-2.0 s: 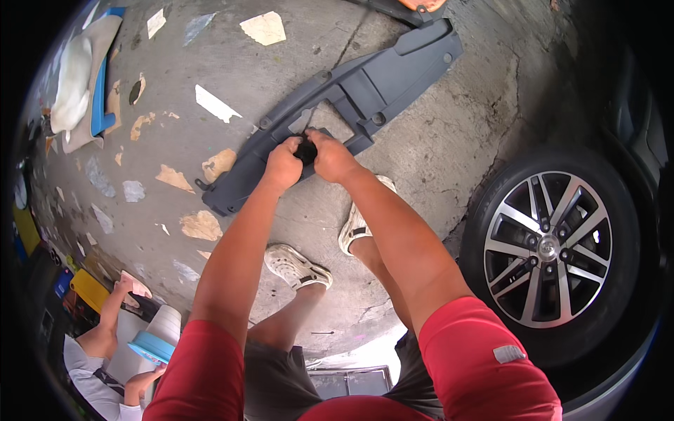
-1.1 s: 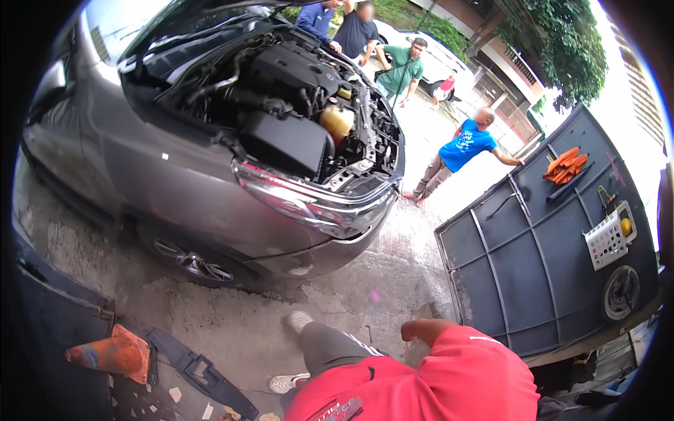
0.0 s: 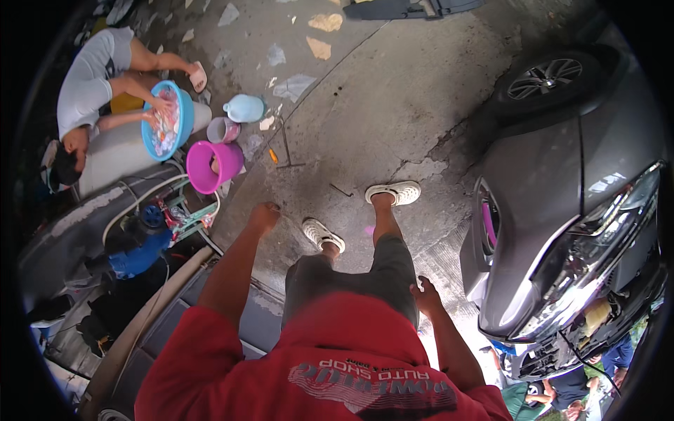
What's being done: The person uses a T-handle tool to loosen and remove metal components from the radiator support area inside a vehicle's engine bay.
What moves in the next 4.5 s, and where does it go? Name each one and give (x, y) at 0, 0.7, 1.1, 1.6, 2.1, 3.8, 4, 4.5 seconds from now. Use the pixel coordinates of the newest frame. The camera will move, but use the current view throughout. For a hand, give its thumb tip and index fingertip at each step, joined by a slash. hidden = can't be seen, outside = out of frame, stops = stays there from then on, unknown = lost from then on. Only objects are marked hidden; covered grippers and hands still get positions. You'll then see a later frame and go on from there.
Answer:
metal T-handle socket wrench: (286, 147) (285, 156) (323, 253) (371, 341) (457, 397) (569, 325) (566, 323) (533, 331)
left hand: (279, 217)/(280, 213) (294, 170)/(289, 172) (321, 252)/(326, 254) (349, 349)/(359, 339) (445, 399)/(453, 394) (565, 383)/(564, 375) (567, 386)/(566, 378) (560, 374)/(563, 369)
right hand: (414, 293)/(422, 284) (406, 295)/(427, 276) (356, 306)/(372, 288) (376, 379)/(377, 370) outside (570, 416)/(566, 410) (557, 413)/(562, 403) outside/(563, 417)

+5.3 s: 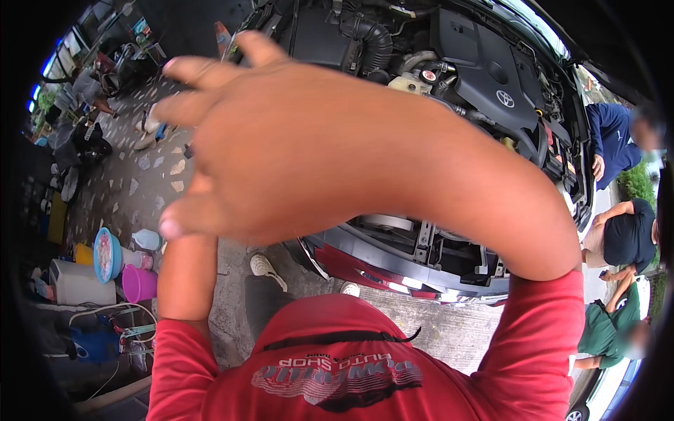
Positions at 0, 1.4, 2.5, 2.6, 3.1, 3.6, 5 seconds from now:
metal T-handle socket wrench: hidden (246, 122) (491, 152) (482, 149) (469, 141) (488, 151) (463, 181)
left hand: (266, 111)/(271, 122) (292, 145)/(288, 139) (430, 192)/(428, 173) (445, 192)/(440, 178) (445, 180)/(437, 171) (503, 160)/(490, 162) (500, 133)/(490, 138)
right hand: (183, 196)/(201, 127) (273, 161)/(281, 119) (477, 149)/(475, 152) (477, 153)/(476, 155) (516, 130)/(518, 113) (490, 145)/(469, 120) (511, 187)/(499, 145)

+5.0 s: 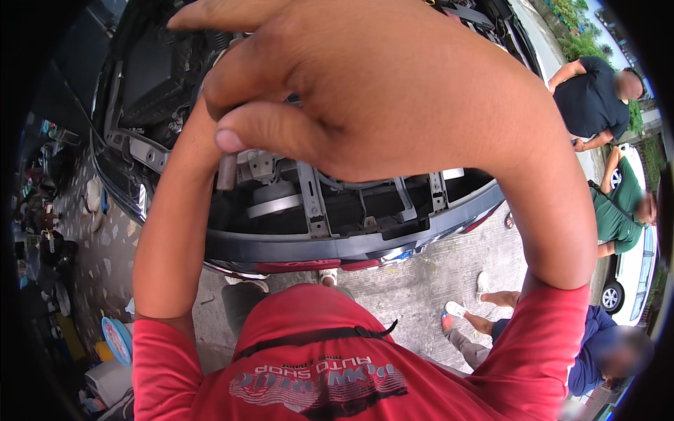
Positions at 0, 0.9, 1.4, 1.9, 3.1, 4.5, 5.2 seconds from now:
metal T-handle socket wrench: (227, 163) (263, 91) (274, 93) (286, 96) (282, 57) (369, 65) (347, 21)
left hand: (292, 46)/(294, 60) (275, 3)/(291, 18) (273, 6)/(286, 33) (311, 14)/(304, 52) (327, 57)/(335, 61) (394, 68)/(392, 93) (344, 39)/(360, 42)
right hand: (244, 146)/(229, 83) (299, 134)/(293, 126) (300, 130)/(297, 125) (300, 136)/(290, 125) (281, 9)/outside outside outside

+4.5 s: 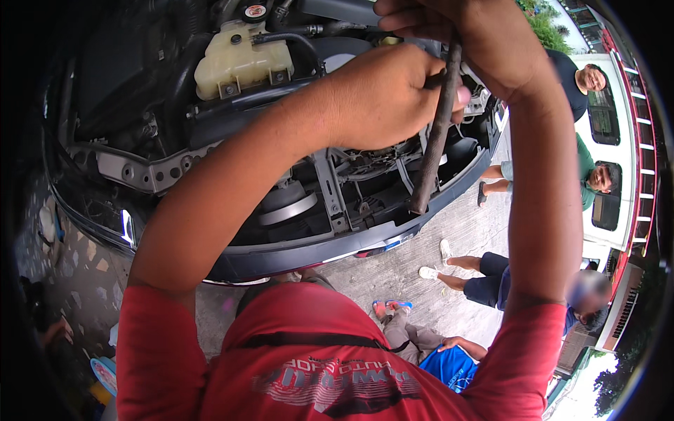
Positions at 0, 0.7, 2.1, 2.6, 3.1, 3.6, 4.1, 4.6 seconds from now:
metal T-handle socket wrench: (442, 95) (425, 47) (394, 33) (389, 33) (383, 33) (349, 70) (374, 65) (355, 73)
left hand: (461, 101)/(440, 112) (426, 67)/(420, 63) (400, 51)/(417, 50) (402, 55)/(399, 57) (389, 44)/(380, 56) (389, 63)/(389, 77) (381, 56)/(383, 72) (357, 43)/(362, 57)
right hand: outside (502, 62)/(464, 19) (433, 133)/(407, 49) (330, 28)/(325, 22) (292, 151)/(287, 15) (410, 1)/(390, 5) (472, 49)/(447, 19) (424, 116)/(444, 59)

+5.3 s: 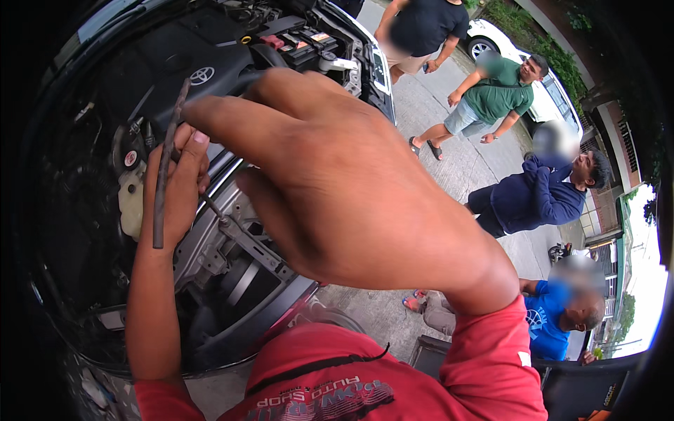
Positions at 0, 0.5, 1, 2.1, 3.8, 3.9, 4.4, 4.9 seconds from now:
metal T-handle socket wrench: (179, 163) (198, 164) (217, 124) (203, 162) (218, 150) (221, 147) (227, 144) hidden
left hand: (203, 141)/(212, 140) (224, 128)/(234, 147) (213, 152)/(216, 149) (222, 136)/(234, 150) (231, 138)/(240, 150) (232, 139)/(241, 150) (236, 142)/(245, 153) (249, 164)/(254, 146)
right hand: (269, 198)/(206, 138) (315, 251)/(308, 228) (153, 231)/(157, 193) (339, 246)/(328, 243) (318, 248)/(317, 245) (318, 248)/(318, 245) (317, 248)/(315, 243) (155, 151)/(192, 119)

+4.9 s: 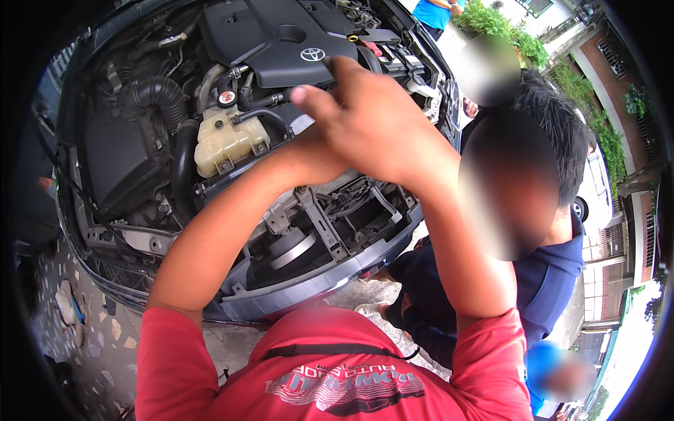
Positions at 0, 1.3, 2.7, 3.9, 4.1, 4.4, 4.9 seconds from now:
metal T-handle socket wrench: hidden (331, 129) (344, 146) (421, 297) (388, 335) (360, 395) (366, 398)
left hand: (367, 146)/(371, 133) (354, 131)/(352, 137) (308, 190)/(300, 181) (220, 264)/(228, 256) (217, 308)/(225, 302) (253, 347)/(254, 337) (306, 380)/(296, 369)
right hand: (314, 98)/(342, 88) (358, 169)/(380, 148) (359, 110)/(367, 85) (553, 264)/(516, 288) (513, 305)/(474, 329) (464, 373)/(409, 390) outside

